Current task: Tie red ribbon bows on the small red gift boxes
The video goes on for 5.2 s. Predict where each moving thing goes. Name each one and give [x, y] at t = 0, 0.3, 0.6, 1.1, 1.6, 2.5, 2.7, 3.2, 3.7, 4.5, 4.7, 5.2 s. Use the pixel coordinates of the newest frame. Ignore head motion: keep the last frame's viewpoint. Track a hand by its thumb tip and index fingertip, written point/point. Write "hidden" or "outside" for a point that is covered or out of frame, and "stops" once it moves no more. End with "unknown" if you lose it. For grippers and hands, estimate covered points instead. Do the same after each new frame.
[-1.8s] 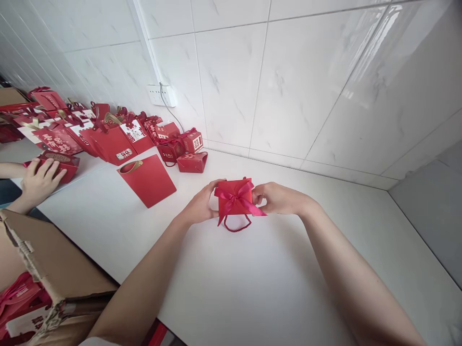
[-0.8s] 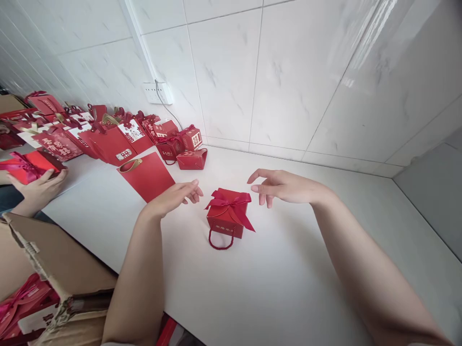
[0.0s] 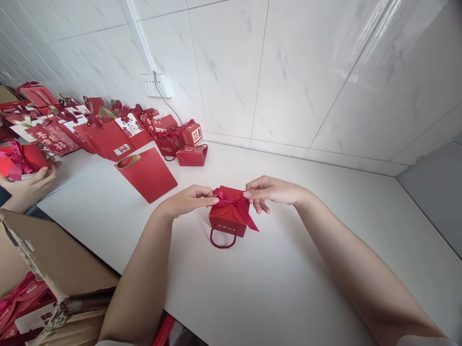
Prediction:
small red gift box with ribbon bow and cord handle: [230, 211] [231, 212] [231, 213] [231, 214] [231, 215] [228, 213] [229, 213] [228, 213] [229, 214] [237, 204] [235, 204] [225, 177]
left hand: [221, 199]/[217, 208] [217, 206]/[207, 214] [215, 212]/[203, 216] [207, 187]/[208, 203] [221, 193]/[213, 201] [215, 199]/[210, 209] [217, 206]/[211, 213] [217, 208]/[205, 215] [207, 231]/[223, 192] [241, 218]/[239, 179] [233, 219]/[234, 178] [218, 192]/[219, 160]
right hand: [245, 199]/[255, 204] [244, 197]/[254, 201] [246, 200]/[257, 204] [248, 181]/[253, 191] [254, 229]/[262, 230] [257, 195]/[256, 197] [249, 195]/[250, 201] [249, 202]/[255, 205] [259, 207]/[243, 189] [266, 216]/[266, 216] [271, 206]/[273, 203] [270, 185]/[263, 160]

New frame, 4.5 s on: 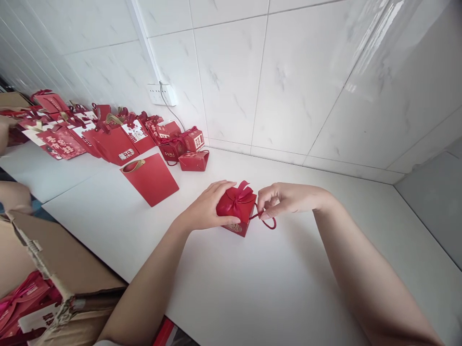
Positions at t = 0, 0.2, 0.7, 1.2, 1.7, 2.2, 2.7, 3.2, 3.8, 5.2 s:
small red gift box with ribbon bow and cord handle: [237, 209] [235, 208] [226, 183] [237, 194] [233, 215] [233, 208] [232, 216] [233, 216] [235, 217] [240, 224]
left hand: [241, 222]/[239, 184] [233, 223]/[234, 183] [219, 197]/[221, 166] [232, 210]/[235, 179] [217, 185]/[218, 184] [221, 195]/[220, 199] [225, 199]/[218, 210] [237, 207]/[214, 208] [236, 209]/[215, 208] [244, 218]/[221, 207]
right hand: [264, 221]/[264, 220] [269, 211]/[271, 208] [268, 191]/[262, 167] [247, 211]/[238, 165] [256, 189]/[254, 194] [213, 237]/[216, 231] [262, 239]/[245, 246] [259, 261]/[238, 251] [259, 202]/[256, 205] [244, 205]/[255, 206]

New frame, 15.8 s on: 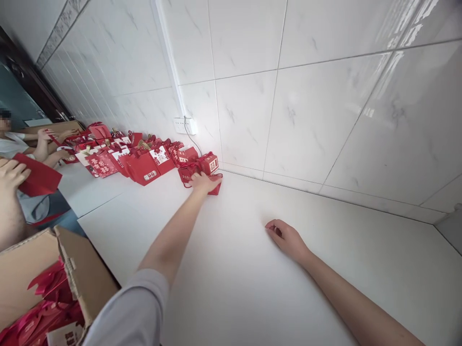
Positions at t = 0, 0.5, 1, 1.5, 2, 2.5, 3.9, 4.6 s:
red tapered gift box with gold characters: [213, 185] [195, 172] [228, 176] [266, 181] stops
small red gift box with ribbon bow and cord handle: [188, 173] [188, 173] [188, 173] [192, 169] [201, 169] [250, 243] [257, 257] [257, 255]
left hand: [223, 180]/[205, 175] [200, 184]/[183, 173] unknown
right hand: [271, 229]/[268, 230] [270, 228]/[267, 230] [271, 228]/[268, 231] [270, 227]/[267, 230] [269, 226]/[266, 229] [282, 217]/[279, 214] [275, 260]/[279, 264] [271, 248]/[279, 262]

